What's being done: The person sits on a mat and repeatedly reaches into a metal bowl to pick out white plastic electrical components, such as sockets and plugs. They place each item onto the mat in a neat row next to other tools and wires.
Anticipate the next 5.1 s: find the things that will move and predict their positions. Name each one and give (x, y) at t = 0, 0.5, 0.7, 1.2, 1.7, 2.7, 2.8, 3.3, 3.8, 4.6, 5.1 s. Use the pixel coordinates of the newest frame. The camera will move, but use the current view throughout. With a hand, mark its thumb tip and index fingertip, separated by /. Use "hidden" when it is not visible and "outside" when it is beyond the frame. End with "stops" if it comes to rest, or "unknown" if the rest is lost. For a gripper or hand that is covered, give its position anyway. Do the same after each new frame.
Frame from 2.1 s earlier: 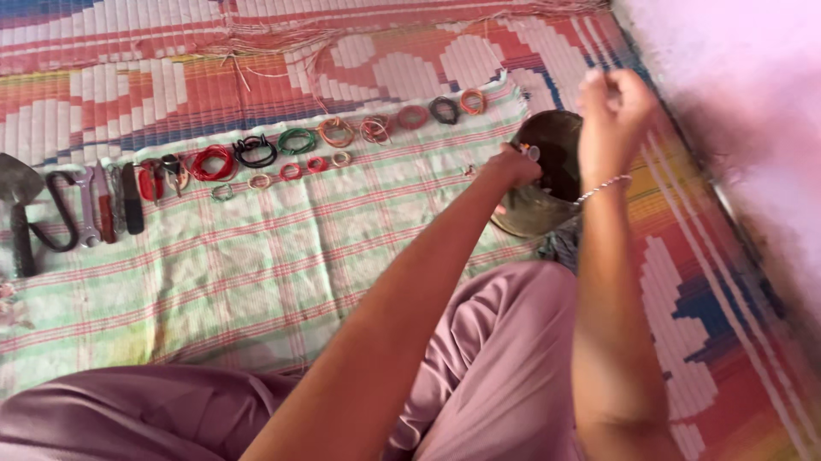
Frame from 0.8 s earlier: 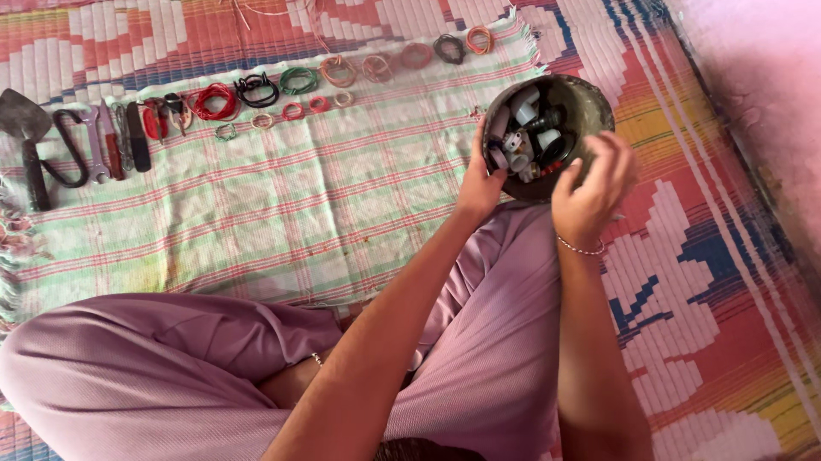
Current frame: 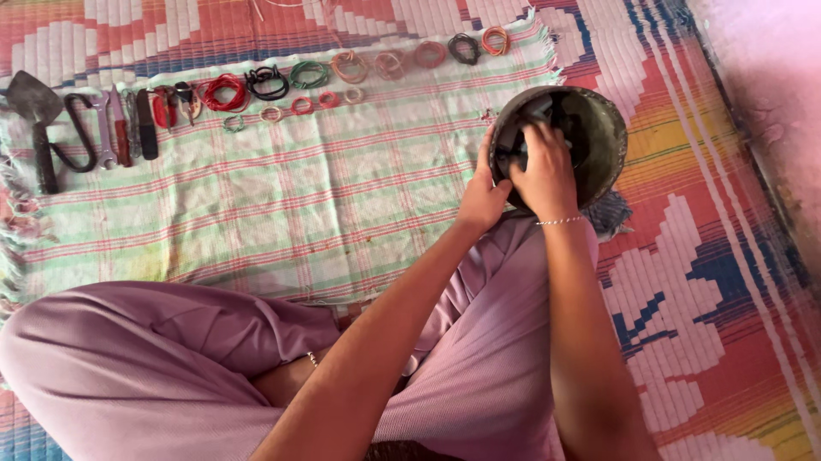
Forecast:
dark metal pot: (558, 150) (556, 147) (556, 144) (558, 133) (551, 122) (575, 137) stops
white cylindrical capacitor with blue top: hidden hidden hidden (572, 133) (570, 103) (371, 188) (316, 212) (206, 228) (203, 133) (191, 138) (193, 135)
left hand: (504, 185)/(484, 124) (504, 184)/(485, 122) (505, 182)/(483, 122) (515, 165)/(490, 113) (529, 122)/(495, 101) (314, 171)/(318, 170) (263, 175)/(266, 175) (226, 222)/(225, 232) (163, 159)/(176, 160) (167, 153)/(180, 154) (176, 150)/(189, 152)
right hand: (514, 161)/(521, 126) (511, 173)/(511, 139) (531, 185)/(537, 158) (558, 133)/(585, 114) (562, 93)/(577, 101) (404, 152)/(397, 157) (350, 173)/(344, 180) (239, 205)/(249, 200) (238, 129)/(247, 118) (221, 144)/(226, 127) (236, 141)/(236, 118)

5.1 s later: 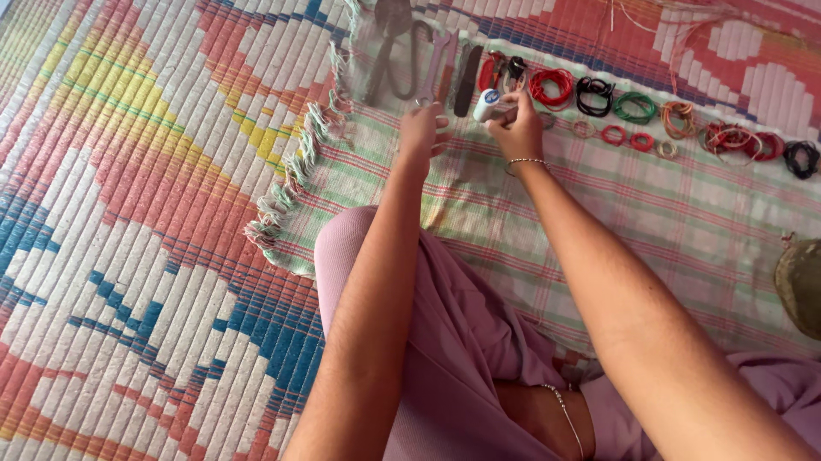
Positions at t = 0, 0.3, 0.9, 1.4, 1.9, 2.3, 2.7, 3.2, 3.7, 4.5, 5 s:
dark metal pot: (800, 289) (800, 289) (800, 289) (800, 289) outside outside outside outside outside outside outside
left hand: (437, 104)/(440, 110) (453, 134)/(439, 139) (518, 206)/(507, 193) (789, 240)/(726, 203) outside/(814, 229) outside/(820, 230) (800, 294)/(792, 231) (760, 309)/(776, 243) (763, 311)/(774, 244) outside/(792, 229) (707, 200)/(689, 156)
right hand: (489, 121)/(502, 101) (517, 146)/(526, 126) (604, 264)/(610, 229) outside (807, 310)/outside (820, 328)/outside outside outside outside outside outside

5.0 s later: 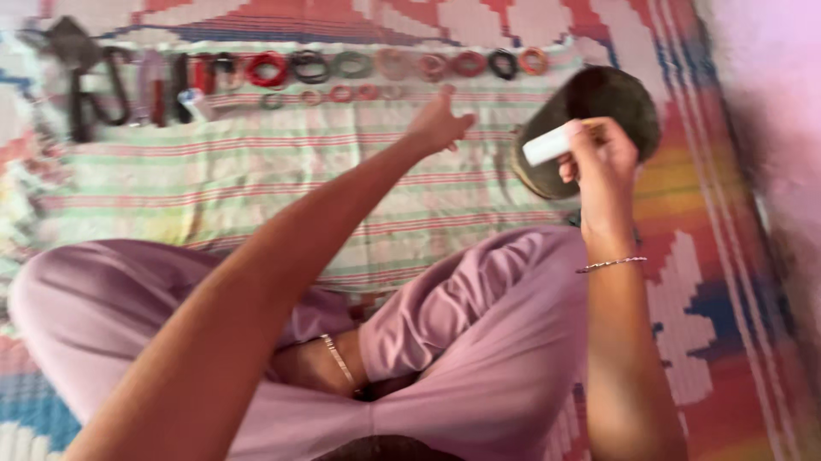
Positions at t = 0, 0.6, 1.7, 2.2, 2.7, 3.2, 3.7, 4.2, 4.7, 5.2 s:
dark metal pot: (586, 131) (586, 131) (586, 131) (586, 131) (586, 131) (586, 131) (586, 131) (586, 131) (608, 135) (629, 141)
white cylindrical capacitor with blue top: (196, 105) (196, 105) (225, 114) (227, 114) (225, 114) (232, 104) stops
white cylindrical capacitor with yellow wires: (550, 145) (308, 144) (259, 110) (257, 109) (256, 110) (262, 103) stops
left hand: (473, 117)/(452, 86) (203, 126)/(196, 122) (253, 121)/(233, 109) (255, 121)/(233, 105) (256, 122)/(234, 104) (259, 135)/(223, 109) (329, 169)/(318, 173) (577, 129)/(517, 124) (576, 128)/(555, 119) (566, 167)/(546, 116)
right hand: (573, 126)/(569, 132) (313, 151)/(312, 131) (268, 121)/(262, 102) (267, 117)/(261, 100) (268, 119)/(263, 102) (280, 122)/(274, 84) (409, 154)/(414, 135) (629, 183)/(631, 165) (608, 201)/(622, 164) (597, 228)/(617, 194)

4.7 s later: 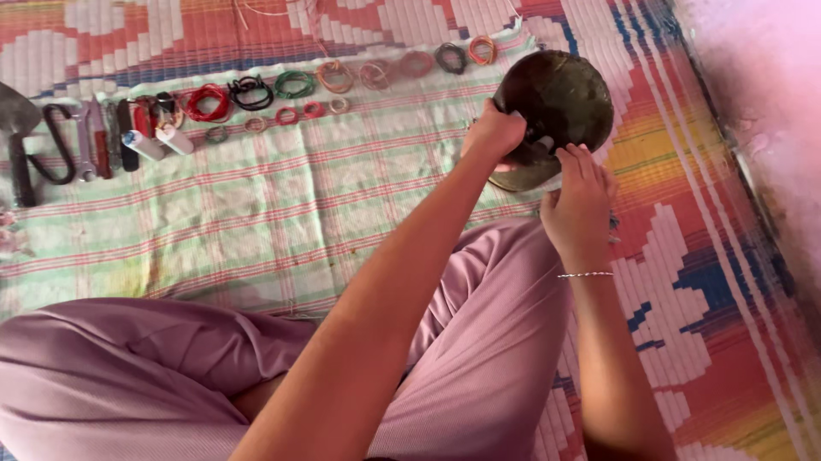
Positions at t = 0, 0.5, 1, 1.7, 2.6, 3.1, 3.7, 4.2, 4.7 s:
dark metal pot: (549, 119) (560, 128) (553, 146) (543, 150) (554, 119) (537, 118) (562, 141) stops
white plastic elbow fitting: hidden hidden hidden hidden (535, 97) (544, 66) (414, 155) (221, 228) (185, 193)
left hand: (515, 117)/(497, 109) (509, 159)/(483, 109) (500, 182)/(477, 123) (491, 192)/(467, 135) (508, 151)/(479, 105) (514, 120)/(482, 98) (257, 143)/(254, 153) (96, 199)/(124, 190) (108, 207)/(143, 211)
right hand: (555, 189)/(561, 150) (544, 220)/(559, 183) (538, 222)/(545, 199) (517, 152)/(530, 133) (541, 112)/(552, 90) (542, 90)/(552, 64) (457, 119)/(449, 128) (263, 230)/(252, 207) (223, 191)/(223, 172)

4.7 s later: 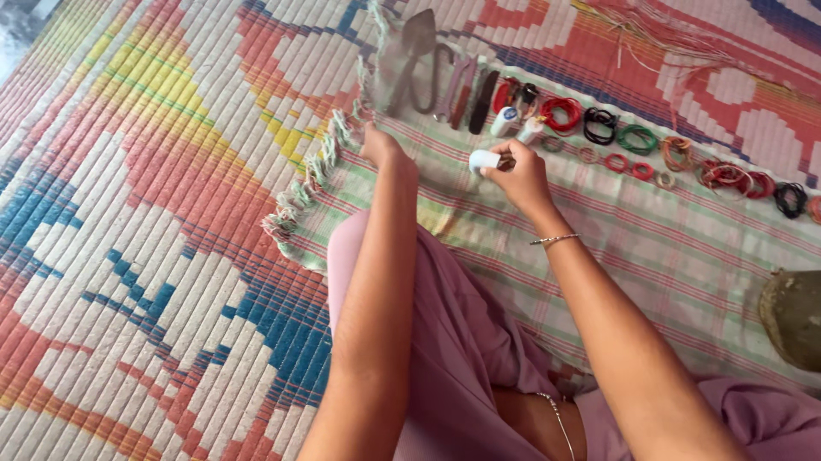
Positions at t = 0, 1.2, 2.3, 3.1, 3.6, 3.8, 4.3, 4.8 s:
dark metal pot: (793, 318) (793, 318) (793, 318) (793, 318) (793, 318) (793, 318) (793, 318) outside
white plastic elbow fitting: (488, 161) (483, 172) (385, 120) stops
left hand: (369, 119)/(379, 136) (339, 141)/(356, 148) (332, 154)/(352, 151) (372, 131)/(371, 131) (493, 161)/(490, 170) (557, 188)/(550, 195) (811, 267)/(744, 263) outside/(783, 260)
right hand: (482, 169)/(492, 154) (487, 187)/(494, 166) (390, 132)/(397, 116) (427, 144)/(429, 111) (560, 206)/(560, 188) (647, 246)/(647, 230) outside (792, 346)/outside

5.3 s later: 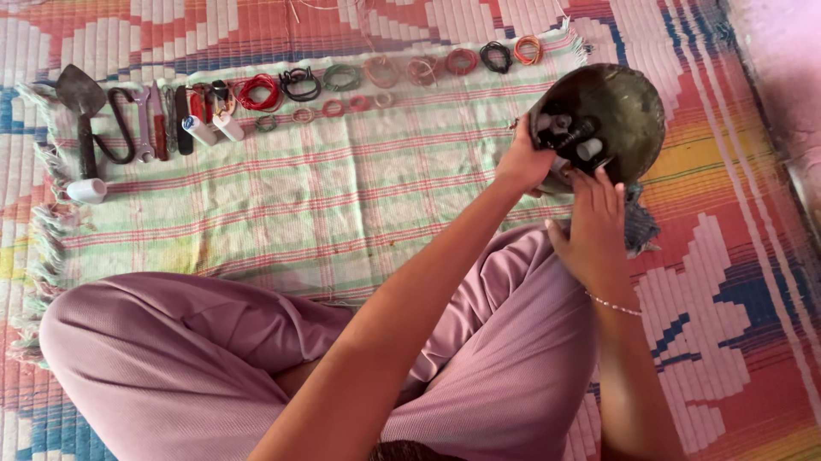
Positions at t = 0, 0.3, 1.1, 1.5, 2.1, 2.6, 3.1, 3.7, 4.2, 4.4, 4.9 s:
dark metal pot: (595, 129) (581, 143) (575, 149) (581, 158) (585, 158) (586, 158) (586, 160) (583, 157) (579, 148) (581, 125) (585, 117)
small white plastic cap fitting: hidden hidden hidden hidden hidden hidden (560, 185) (632, 162) (594, 167) stops
left hand: (548, 157)/(521, 117) (530, 176)/(506, 122) (519, 191)/(497, 132) (531, 195)/(501, 136) (534, 190)/(511, 128) (534, 192)/(509, 131) (534, 193)/(510, 132) (534, 189)/(509, 127) (529, 181)/(504, 127) (536, 154)/(512, 109) (571, 117)/(541, 95)
right hand: (549, 221)/(575, 175) (557, 234)/(556, 195) (585, 147)/(574, 133) (629, 195)/(620, 168) (585, 195)/(569, 192) (582, 184)/(577, 163) (564, 187)/(561, 171) (635, 162)/(637, 136) (590, 167)/(603, 152) (598, 165)/(606, 157) (608, 162)/(603, 153)

